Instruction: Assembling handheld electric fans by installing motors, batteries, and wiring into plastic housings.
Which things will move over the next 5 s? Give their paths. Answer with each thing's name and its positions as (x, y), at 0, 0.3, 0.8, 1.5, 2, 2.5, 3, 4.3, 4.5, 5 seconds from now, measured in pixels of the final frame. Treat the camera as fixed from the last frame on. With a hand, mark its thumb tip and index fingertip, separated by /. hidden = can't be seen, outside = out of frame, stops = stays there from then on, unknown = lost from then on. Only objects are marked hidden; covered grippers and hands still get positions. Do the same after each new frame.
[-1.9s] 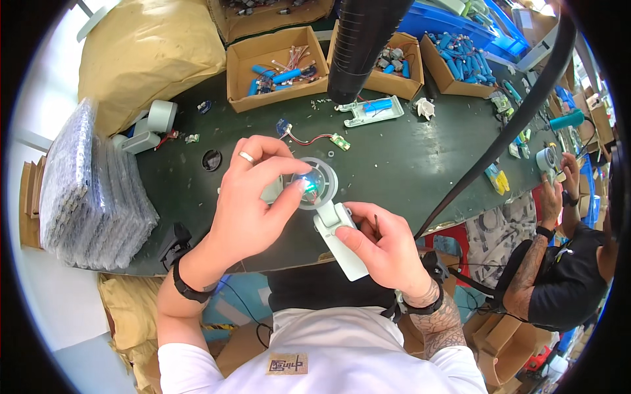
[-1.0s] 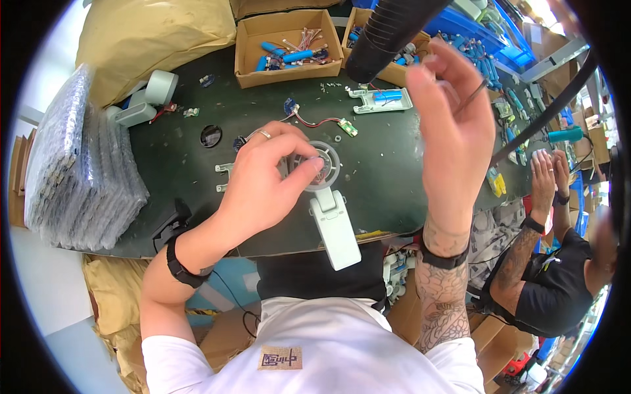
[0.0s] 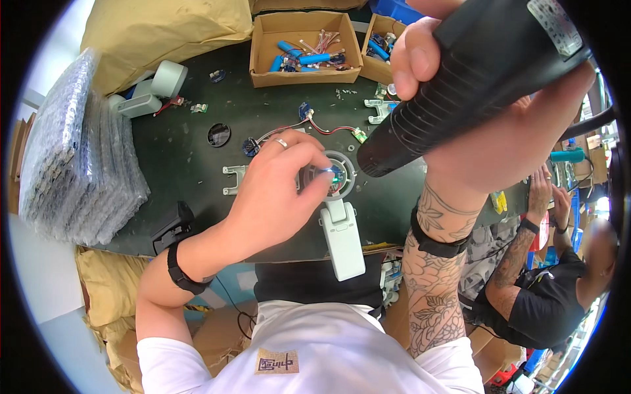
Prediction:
pale green handheld fan with exposed lit circuit: (337, 213) (337, 212) (337, 213) (336, 212) (338, 251) (348, 275) (349, 268) (355, 302) (340, 305) (314, 303)
black hanging electric screwdriver: (473, 77) (457, 77) (450, 81) (462, 77) (332, 64) stops
small thin hand screwdriver: hidden hidden hidden hidden hidden (384, 305) (377, 308) (396, 316) hidden hidden
left hand: (322, 179)/(319, 170) (323, 179)/(319, 169) (321, 179)/(319, 168) (323, 182)/(320, 164) (334, 253)/(354, 202) (346, 343)/(341, 235) (272, 235)/(333, 210) (272, 267)/(326, 299) (250, 228)/(296, 278) (221, 210)/(274, 227)
right hand: (597, 131)/outside (519, 163)/outside (368, 155)/(397, 19) (589, 135)/(395, 18) (420, 228)/(433, 180) (340, 296)/(353, 270) (356, 287)/(372, 265) (368, 301)/(384, 271) (369, 330)/(361, 290) (354, 322)/(359, 289)

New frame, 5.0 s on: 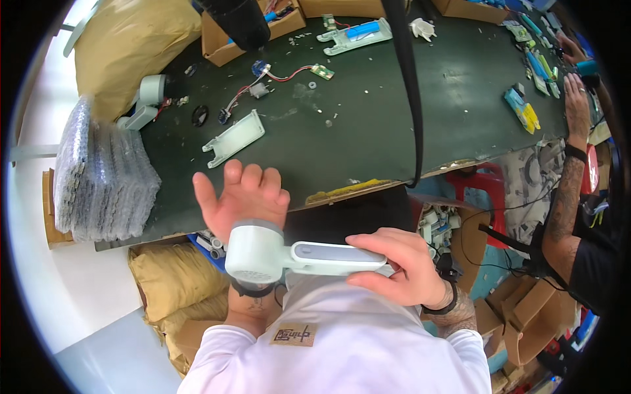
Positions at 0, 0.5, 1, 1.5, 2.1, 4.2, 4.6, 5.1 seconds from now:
pale green handheld fan with exposed lit circuit: (298, 256) (376, 260) hidden hidden hidden hidden hidden hidden
pale green handle cover: (235, 138) (235, 138) (250, 134) (203, 197) (265, 205) hidden hidden hidden
pale green handheld fan with dark round face: (146, 103) (146, 103) (146, 103) (146, 103) (146, 103) (279, 129) (275, 142) (290, 147)
small thin hand screwdriver: hidden hidden hidden hidden hidden (343, 123) (327, 134) (305, 141)
left hand: (196, 174)/(225, 175) (235, 211)/(243, 183) (233, 164)/(219, 141) (169, 236)/(189, 224) (260, 214)/(264, 215) (177, 86)/(239, 55) (206, 87)/(248, 78) (258, 97)/(284, 89)
right hand: (350, 279)/(349, 237) (432, 269)/(425, 232) (454, 256)/(448, 258) (443, 252)/(443, 250) (440, 203)/(439, 204) (282, 152)/(291, 141) (288, 173)/(293, 157) (309, 165)/(309, 137)

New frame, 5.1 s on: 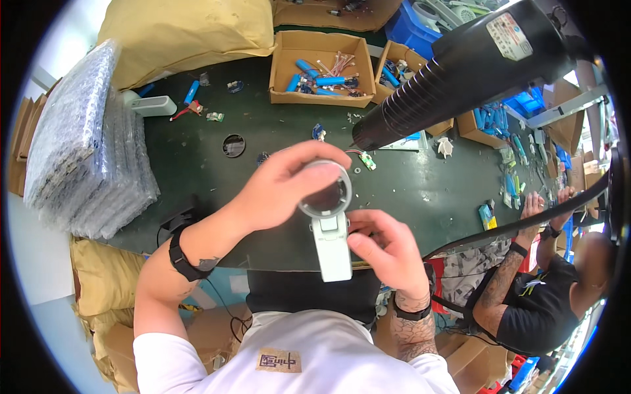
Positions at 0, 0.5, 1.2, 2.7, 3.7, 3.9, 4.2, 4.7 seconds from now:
pale green handheld fan with dark round face: (328, 219) (311, 202) (313, 201) (300, 213) (305, 187) (306, 190) (297, 184) (300, 196)
small thin hand screwdriver: (346, 220) (328, 222) hidden hidden hidden (362, 219) (344, 219) (312, 219)
grey side strip with button slot: hidden (312, 239) (303, 249) (308, 255) (339, 204) (344, 195) stops
plain grey side strip: hidden hidden hidden hidden hidden hidden (304, 242) (293, 253)
left hand: (331, 174)/(346, 171) (304, 130)/(336, 141) (306, 120)/(335, 138) (303, 129)/(327, 147) (299, 131)/(303, 122) (279, 117)/(305, 109) (325, 160)/(314, 128) (330, 169)/(311, 144)
right hand: (347, 241)/(347, 216) (329, 229)/(332, 222) (301, 229)/(314, 224) (305, 240)/(320, 231) (308, 231)/(329, 191) (327, 223)/(312, 197) (339, 223)/(339, 211) (308, 229)/(318, 225)

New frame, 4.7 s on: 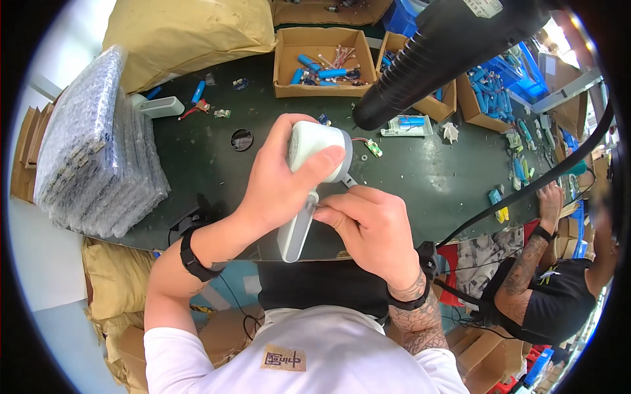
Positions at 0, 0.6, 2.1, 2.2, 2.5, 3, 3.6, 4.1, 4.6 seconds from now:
black hanging electric screwdriver: (444, 54) (444, 54) (444, 54) (444, 54) (444, 54) (444, 54) (444, 54) (444, 54) (509, 94)
pale green handheld fan with dark round face: (309, 187) (288, 155) (308, 141) (301, 134) (298, 146) (264, 101) (274, 94) (334, 171) (344, 187)
small thin hand screwdriver: (319, 205) hidden hidden hidden (394, 176) (415, 183) stops
grey side strip with button slot: (350, 181) (350, 181) (350, 181) (350, 181) (350, 181) (319, 212) hidden hidden hidden
plain grey side strip: (299, 231) (349, 196) (341, 194) (341, 194) (341, 194) (310, 228) hidden hidden hidden
left hand: (334, 153)/(316, 132) (287, 91)/(299, 102) (330, 164)/(329, 138) (323, 155)/(320, 130) (313, 176)/(311, 144) (299, 97)/(292, 86) (294, 94)/(292, 78) (354, 198)/(339, 172) (358, 205)/(352, 192)
right hand: (316, 215)/(326, 211) (355, 186)/(357, 180) (335, 201)/(350, 172) (348, 197)/(360, 173) (393, 186)/(396, 172) (341, 222)/(335, 203) (258, 286)/(244, 273) (490, 96)/(496, 68) (555, 93)/(499, 29)

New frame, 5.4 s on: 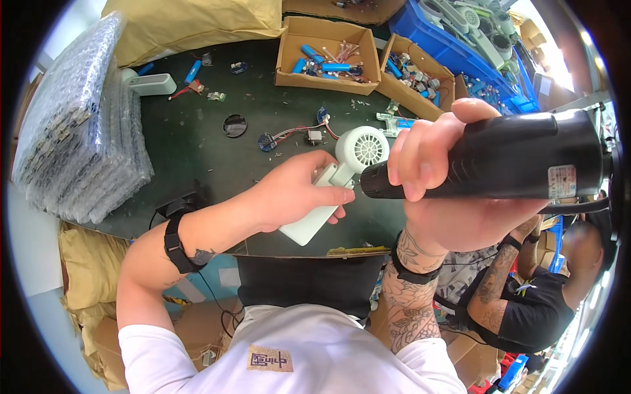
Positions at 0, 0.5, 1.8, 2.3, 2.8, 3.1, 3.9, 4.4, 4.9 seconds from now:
black hanging electric screwdriver: (488, 160) (477, 200) (489, 186) (476, 197) (490, 198) (489, 188) (460, 56) stops
pale green handheld fan with dark round face: (337, 181) (336, 179) (339, 176) (340, 183) (341, 180) (338, 161) (306, 139) (303, 142) (253, 163)
pale green handle cover: hidden hidden hidden hidden hidden (323, 199) (309, 179) (319, 179) (336, 192)
left hand: (352, 194)/(346, 181) (352, 193)/(345, 179) (353, 194)/(346, 173) (355, 202)/(350, 180) (352, 202)/(347, 180) (349, 175)/(350, 148) (292, 123)/(319, 128) (307, 133)/(323, 129) (243, 149)/(271, 142)
right hand: (562, 199)/(463, 72) (538, 251)/(456, 122) (551, 250)/(503, 92) (542, 258)/(481, 100) (551, 269)/(515, 110) (546, 248)/(502, 109) (312, 206)/(342, 159) (299, 204)/(335, 155) (322, 221)/(352, 174)

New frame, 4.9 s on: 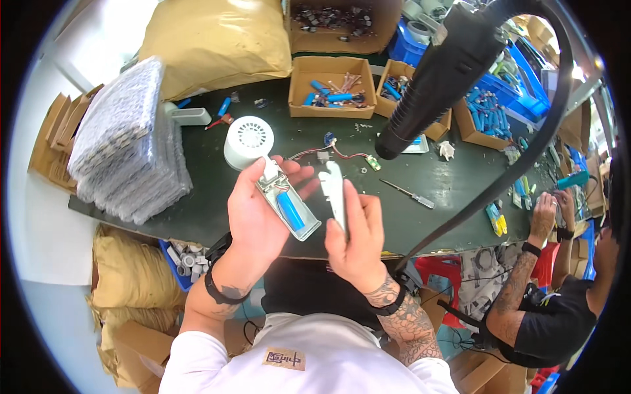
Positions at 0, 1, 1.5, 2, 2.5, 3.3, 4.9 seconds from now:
pale green handheld fan with dark round face: (269, 175) (339, 206) (319, 201) hidden hidden (386, 243) (408, 240)
pale green handle cover: (335, 197) (369, 189) (384, 186) stops
open handle shell with blue battery: (289, 207) (292, 241) (285, 241) (286, 230) (291, 236) (251, 218) (297, 224)
open handle shell with blue battery: (415, 144) (415, 144) (415, 144) (415, 144) (415, 144) (415, 144) (326, 167)
left hand: (261, 164)/(283, 159) (287, 192)/(309, 197) (276, 189)/(300, 191) (285, 194)/(292, 184) (300, 195)/(309, 194) (245, 179)/(253, 175) (327, 124)/(335, 108)
right hand: (326, 223)/(348, 182) (323, 220)/(357, 180) (311, 220)/(308, 205) (305, 222)/(308, 216) (313, 223)/(316, 218) (369, 225)/(376, 221) (423, 214)/(421, 210)

